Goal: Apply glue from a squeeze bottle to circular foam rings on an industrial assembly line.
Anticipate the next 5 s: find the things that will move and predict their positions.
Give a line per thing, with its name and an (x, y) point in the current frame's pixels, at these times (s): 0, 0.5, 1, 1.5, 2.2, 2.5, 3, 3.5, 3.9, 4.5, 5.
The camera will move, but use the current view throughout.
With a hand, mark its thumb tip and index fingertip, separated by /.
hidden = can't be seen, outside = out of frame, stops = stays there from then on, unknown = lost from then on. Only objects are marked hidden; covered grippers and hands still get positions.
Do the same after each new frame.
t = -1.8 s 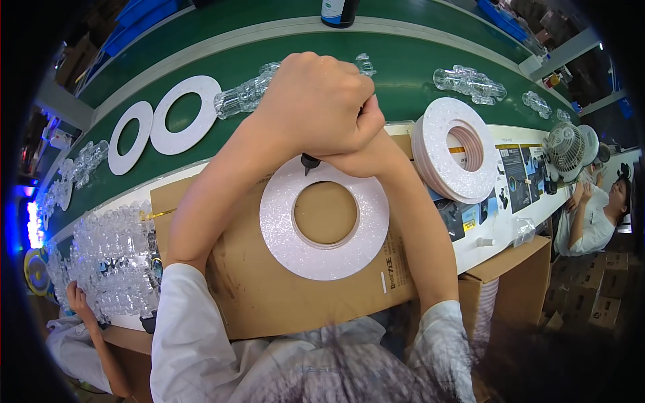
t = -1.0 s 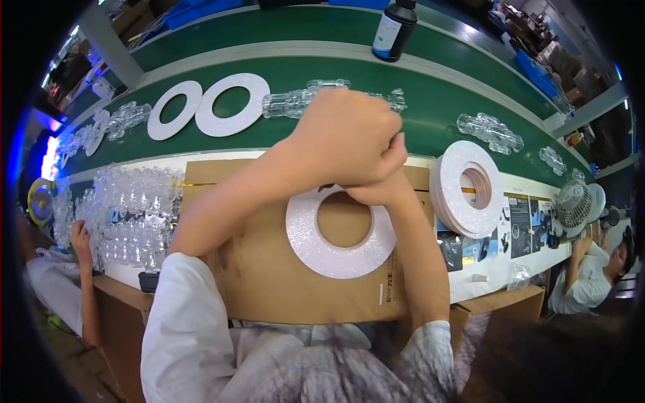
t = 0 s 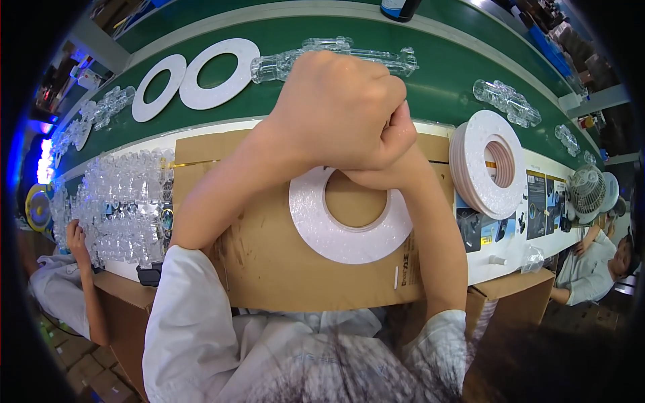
left hand: (391, 111)/(370, 111) (390, 110)/(369, 109) (396, 126)/(364, 123) (383, 117)/(361, 121) (391, 123)/(367, 122) (385, 132)/(355, 124) (381, 130)/(354, 122) (379, 131)/(351, 122) (382, 130)/(355, 122) (382, 140)/(362, 132) (378, 133)/(360, 128)
right hand: (323, 161)/(337, 102) (326, 158)/(325, 119) (322, 186)/(316, 139) (326, 172)/(321, 140) (322, 179)/(312, 137) (316, 174)/(304, 130) (315, 170)/(308, 127) (316, 171)/(305, 132) (320, 163)/(305, 135) (333, 159)/(307, 119) (343, 149)/(313, 116)

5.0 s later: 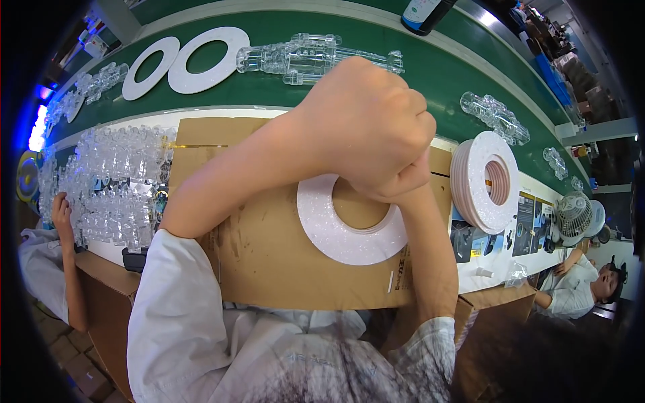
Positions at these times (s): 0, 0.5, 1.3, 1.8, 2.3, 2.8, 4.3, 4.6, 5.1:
black glue squeeze bottle: hidden hidden (312, 202) (314, 204) (313, 202) (314, 200) (337, 181) stops
left hand: (401, 141)/(387, 134) (401, 139)/(388, 131) (387, 165)/(356, 142) (382, 162)/(351, 141) (377, 161)/(348, 140) (376, 160)/(349, 141) (400, 137)/(366, 118) (397, 137)/(363, 120) (392, 137)/(361, 122)
right hand: (364, 152)/(340, 114) (352, 157)/(330, 124) (302, 197)/(307, 183) (303, 196)/(304, 177) (301, 201)/(301, 178) (301, 194)/(300, 176) (325, 170)/(327, 167) stops

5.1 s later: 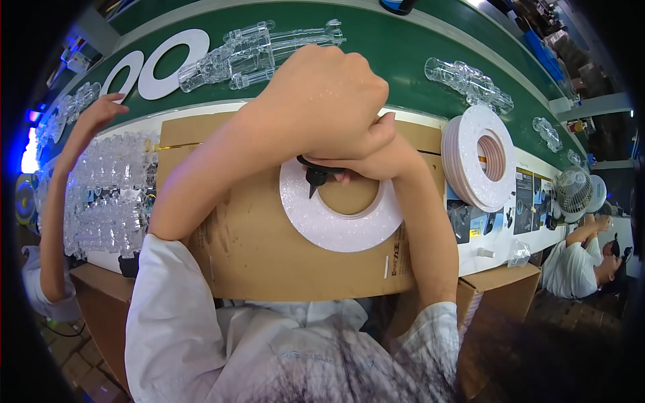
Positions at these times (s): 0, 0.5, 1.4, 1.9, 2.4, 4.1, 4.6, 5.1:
black glue squeeze bottle: (319, 167) (323, 183) (341, 151) (337, 155) (338, 154) (324, 167) stops
left hand: (374, 115)/(340, 102) (379, 125)/(342, 109) (347, 166)/(304, 129) (336, 166)/(299, 129) (337, 167)/(302, 129) (311, 181)/(277, 139) (316, 185)/(276, 144) (309, 179)/(274, 139)
right hand: (305, 159)/(309, 156) (310, 176)/(310, 167) (315, 193)/(303, 167) (310, 195)/(301, 168) (313, 196)/(302, 168) (293, 202)/(285, 177) (290, 205)/(281, 181) (287, 206)/(280, 179)

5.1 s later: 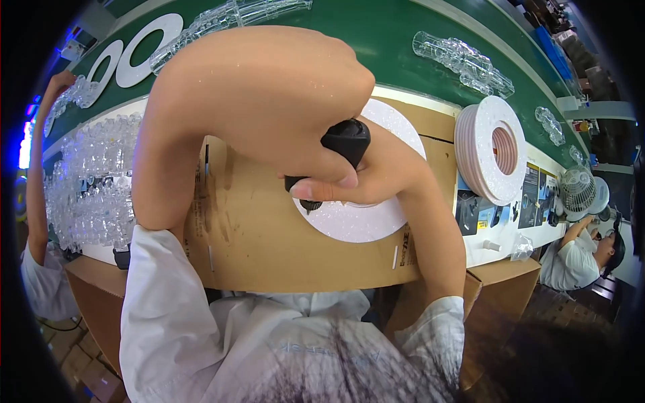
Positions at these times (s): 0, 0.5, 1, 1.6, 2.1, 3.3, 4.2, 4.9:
black glue squeeze bottle: (337, 152) (334, 152) (476, 110) (510, 113) (494, 105) (524, 93) (528, 84) (520, 79)
white foam ring: (359, 172) (359, 172) (362, 172) (370, 175) (378, 185) (389, 185) (370, 99) (385, 67)
clear plastic nutcracker figure: (226, 20) (226, 20) (226, 20) (226, 20) (204, 22) outside stops
left hand: (323, 166)/(286, 120) (326, 172)/(286, 121) (347, 100)/(301, 75) (345, 139)/(322, 108) (263, 33)/(257, 1) (347, 114)/(351, 64) (329, 62)/(322, 44) (370, 38)/(372, 27)
right hand: (297, 194)/(289, 165) (297, 198)/(292, 160) (444, 142)/(398, 97) (505, 127)/(448, 78) (481, 120)/(438, 79) (533, 88)/(483, 49) (539, 77)/(492, 45) (532, 70)/(489, 42)

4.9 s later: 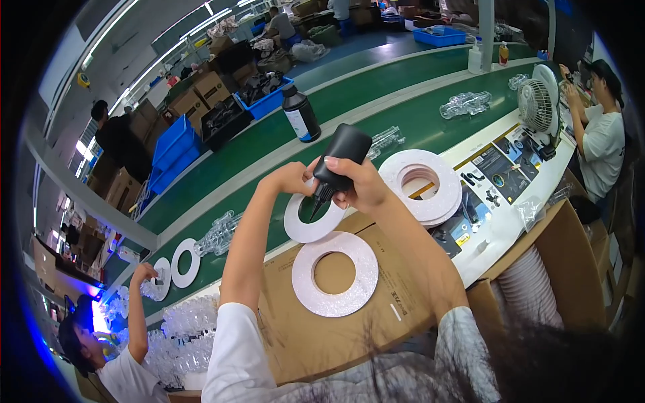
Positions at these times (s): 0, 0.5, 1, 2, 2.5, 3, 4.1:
black glue squeeze bottle: (340, 162) (334, 165) (338, 165) (335, 165) (337, 162) (335, 165) (308, 216)
white foam ring: (313, 211) (286, 198) (284, 199) (281, 203) (283, 207) (280, 204) (276, 206)
left hand: (310, 191)/(309, 181) (276, 189)/(275, 183) (272, 189)/(270, 184) (283, 191)/(279, 177) (307, 188)/(308, 171) (308, 209)/(292, 192) (311, 206)/(297, 211)
right hand: (331, 157)/(314, 165) (324, 163)/(309, 172) (327, 162)/(312, 171) (325, 163)/(310, 173) (324, 163)/(313, 170) (326, 161)/(309, 171) (310, 242)/(299, 223)

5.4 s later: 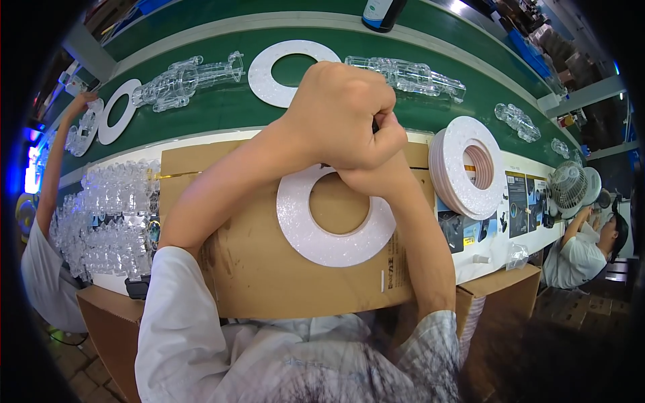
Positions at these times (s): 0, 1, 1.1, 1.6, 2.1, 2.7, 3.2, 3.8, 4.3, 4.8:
black glue squeeze bottle: (371, 126) (395, 128) (398, 117) hidden hidden hidden (386, 114) (380, 113) (378, 110) (384, 110)
left hand: (379, 118)/(364, 116) (406, 117)/(381, 105) (404, 106)/(378, 94) (392, 102)/(365, 95) (388, 104)/(362, 97) (387, 109)/(361, 98) (388, 100)/(362, 96) (379, 97)/(359, 97) (380, 95)/(360, 96) (394, 112)/(371, 85)
right hand: (334, 151)/(335, 125) (347, 142)/(359, 129) (350, 137)/(362, 128) (340, 138)/(347, 119) (337, 139)/(348, 126) (336, 144)/(344, 127) (345, 136)/(357, 132) (338, 139)/(354, 120) (340, 138)/(350, 132) (351, 136)/(358, 130)

